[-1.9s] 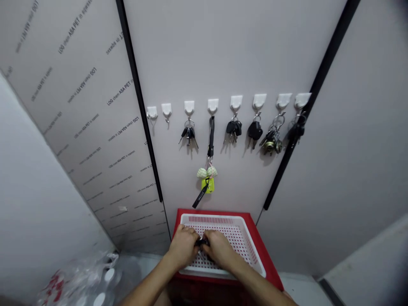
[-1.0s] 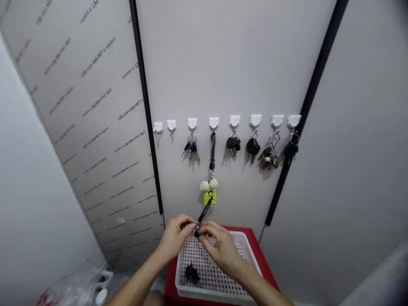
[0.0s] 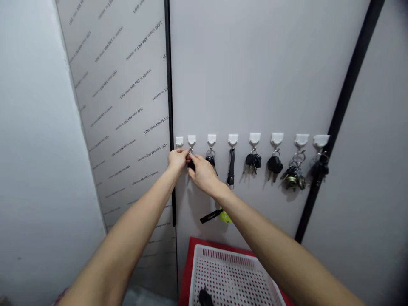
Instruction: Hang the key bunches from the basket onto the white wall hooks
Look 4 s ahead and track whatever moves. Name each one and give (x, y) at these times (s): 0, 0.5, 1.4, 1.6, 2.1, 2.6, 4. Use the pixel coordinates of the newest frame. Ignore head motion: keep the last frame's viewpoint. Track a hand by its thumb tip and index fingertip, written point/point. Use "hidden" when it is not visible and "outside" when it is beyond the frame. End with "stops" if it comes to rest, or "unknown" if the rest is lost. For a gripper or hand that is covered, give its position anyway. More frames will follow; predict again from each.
small black key bunch: (205, 297) (205, 297) (209, 271) (209, 262) (189, 220) (174, 144) (181, 160)
left hand: (190, 150)/(189, 154) (206, 252)/(209, 250) (212, 269)/(213, 270) (214, 264)/(213, 258) (192, 212)/(192, 214) (177, 139)/(177, 141) (228, 238)/(230, 217)
right hand: (190, 169)/(186, 160) (229, 255)/(220, 250) (219, 280)/(214, 279) (218, 257)/(214, 254) (205, 224)/(200, 214) (179, 159)/(176, 146) (236, 234)/(237, 230)

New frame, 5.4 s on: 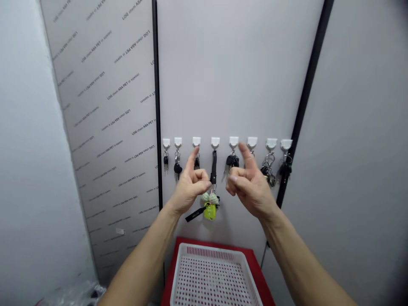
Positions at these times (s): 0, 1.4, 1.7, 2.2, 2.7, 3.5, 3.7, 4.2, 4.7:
black-headed key bunch with metal clasp: (178, 167) (168, 147) (162, 149) (184, 152) (205, 273) (208, 285) stops
small black key bunch: (166, 160) hidden (166, 155) (179, 149) (190, 196) (206, 271) stops
splayed black and silver keys on a ring: (197, 162) (182, 158) (196, 190) (215, 257) (222, 261) (232, 268) stops
key bunch with neon tag, bow and black strap: (210, 202) (210, 202) (210, 202) (210, 202) (210, 202) (214, 199) (216, 193) (226, 194) (219, 238)
cluster of black-headed keys: (233, 162) (233, 162) (233, 162) (233, 162) (233, 162) (231, 159) (235, 153) (244, 148) (231, 206)
left hand: (211, 182)/(197, 151) (167, 140)/(168, 142) (167, 148)/(165, 151) (184, 144)/(187, 147) (201, 276)/(210, 272) (218, 168)/(217, 174) (219, 157)/(220, 162) (232, 157)/(235, 160) (220, 207)/(222, 212)
right hand: (229, 177)/(234, 149) (192, 155)/(190, 154) (201, 184)/(200, 184) (221, 248)/(218, 250) (235, 274)/(227, 270) (235, 163)/(234, 164) (239, 157)/(238, 160) (247, 142)/(243, 144) (231, 202)/(227, 204)

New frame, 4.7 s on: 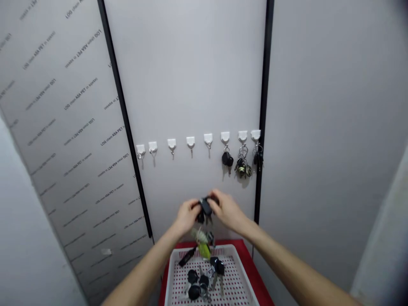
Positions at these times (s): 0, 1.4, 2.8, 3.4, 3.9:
key bunch with neon tag, bow and black strap: (203, 240) (200, 254) stops
cluster of black-headed keys: (208, 206) (224, 266) hidden hidden hidden
key bunch with large black heads: (227, 160) (232, 133) hidden hidden hidden
key bunch with round brass ornament: (242, 167) (249, 154) (209, 278) stops
black key bunch with red-marked fob: (258, 157) hidden (259, 155) (227, 253) (229, 259)
left hand: (201, 207)/(204, 212) (230, 134)/(233, 139) unknown
right hand: (210, 200)/(207, 203) (252, 138)/(246, 137) (257, 157)/(256, 150) (227, 249)/(222, 251) (231, 218)/(232, 240)

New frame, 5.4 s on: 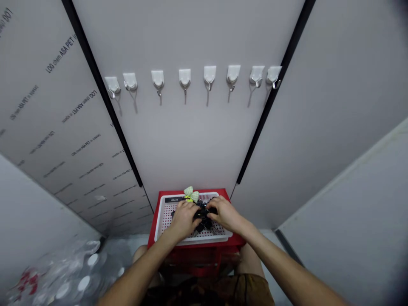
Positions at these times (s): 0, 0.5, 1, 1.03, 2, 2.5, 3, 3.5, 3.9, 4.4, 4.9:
black key bunch with red-marked fob: (212, 208) (201, 208) (204, 189) (205, 187) (216, 181) (213, 179) (225, 177) (283, 95) (266, 108) stops
left hand: (200, 221)/(201, 212) (193, 215)/(197, 208) (205, 201)/(206, 195) (207, 202)/(208, 195) (206, 188)/(207, 189) (208, 174)/(207, 175) (226, 165)/(228, 166) (257, 120)/(263, 105) (251, 128)/(255, 115) (201, 194)/(204, 189) (203, 218)/(203, 212)
right hand: (209, 214)/(206, 210) (204, 210)/(200, 209) (208, 189)/(205, 189) (208, 188)/(206, 188) (223, 177)/(224, 176) (223, 180)/(219, 173) (231, 169)/(231, 174) (296, 72)/(293, 75) (281, 89)/(273, 91) (228, 176)/(222, 176) (210, 213)/(203, 211)

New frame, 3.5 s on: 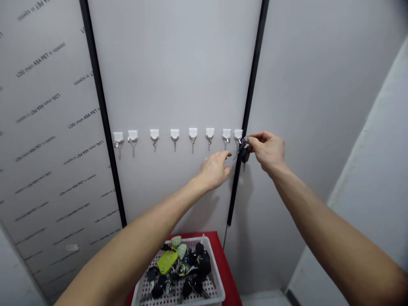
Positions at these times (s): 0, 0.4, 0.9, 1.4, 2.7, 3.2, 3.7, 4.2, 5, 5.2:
splayed black and silver keys on a ring: hidden hidden hidden hidden (188, 253) (201, 224) (220, 174) (228, 150) (226, 156) (226, 156)
black key bunch with red-marked fob: (244, 152) (237, 157) stops
left hand: (228, 170)/(231, 159) (225, 175)/(227, 165) (188, 240)/(191, 233) (190, 272)/(190, 264) (187, 259)/(190, 258) (199, 216)/(201, 220) (219, 164)/(219, 163) (223, 150)/(227, 150) (188, 283)/(190, 276) (188, 283)/(189, 277)
right hand: (248, 140)/(247, 141) (244, 146)/(240, 146) (213, 218)/(208, 218) (198, 265)/(191, 262) (192, 249)/(189, 244) (203, 220)/(198, 217) (224, 164)/(223, 165) (230, 143)/(227, 142) (197, 277)/(192, 273) (197, 280)/(193, 276)

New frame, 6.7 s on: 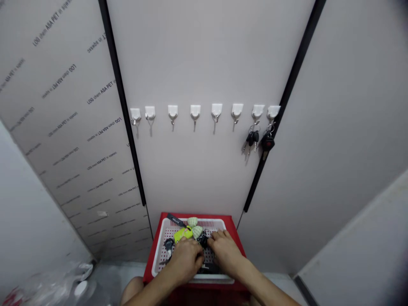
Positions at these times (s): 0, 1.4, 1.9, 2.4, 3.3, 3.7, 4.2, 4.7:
key bunch with round brass ornament: hidden (207, 243) (209, 243) (208, 237) (209, 209) (223, 201) (235, 186) (236, 163)
left hand: (201, 258)/(202, 261) (202, 248)/(204, 252) (201, 247)/(203, 251) (200, 235)/(202, 241) (197, 199)/(199, 203) (215, 184)/(215, 187) (221, 165)/(221, 165) (225, 146)/(226, 144)
right hand: (216, 252)/(210, 247) (212, 238)/(206, 237) (211, 248)/(204, 244) (208, 236)/(207, 237) (216, 197)/(216, 197) (218, 188)/(217, 192) (225, 172)/(226, 181) (238, 138)/(236, 143)

